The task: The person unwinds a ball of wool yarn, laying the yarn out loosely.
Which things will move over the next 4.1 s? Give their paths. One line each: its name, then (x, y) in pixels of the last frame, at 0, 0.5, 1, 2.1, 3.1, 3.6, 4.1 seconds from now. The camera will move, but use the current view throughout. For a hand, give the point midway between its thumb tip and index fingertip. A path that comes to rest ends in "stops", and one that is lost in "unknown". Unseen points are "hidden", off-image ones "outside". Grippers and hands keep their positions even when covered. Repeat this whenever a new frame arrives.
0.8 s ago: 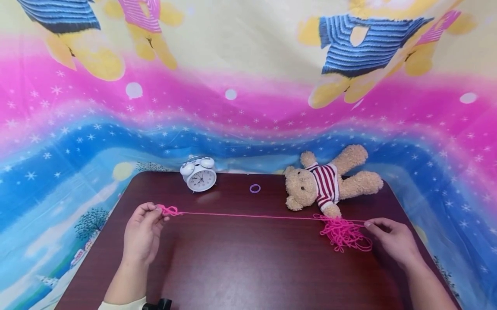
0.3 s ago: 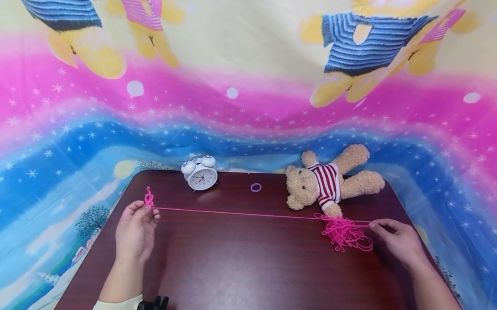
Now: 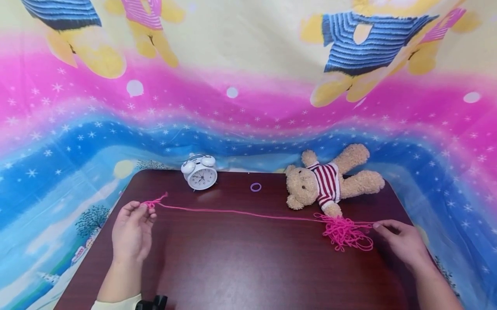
left hand: (139, 203) (121, 203) (136, 201) (160, 197) (194, 196) (208, 198) (212, 200)
right hand: (370, 224) (371, 227) (361, 225) (313, 211) (260, 218) (236, 222) (225, 223)

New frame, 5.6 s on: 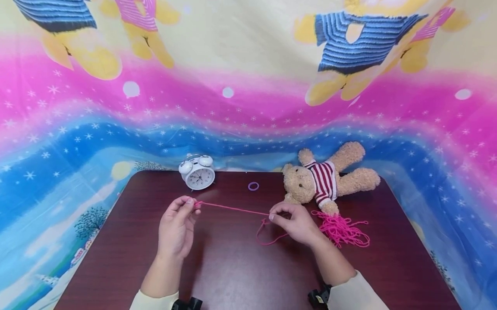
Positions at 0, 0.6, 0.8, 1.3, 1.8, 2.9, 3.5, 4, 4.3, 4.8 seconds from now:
left hand: (189, 198) (181, 199) (183, 201) (182, 206) (187, 207) (237, 205) (265, 205) (286, 210) (297, 213) (308, 222)
right hand: (266, 216) (280, 214) (285, 212) (299, 209) (312, 210) (369, 217) (392, 223) (396, 224) (377, 222) (345, 220)

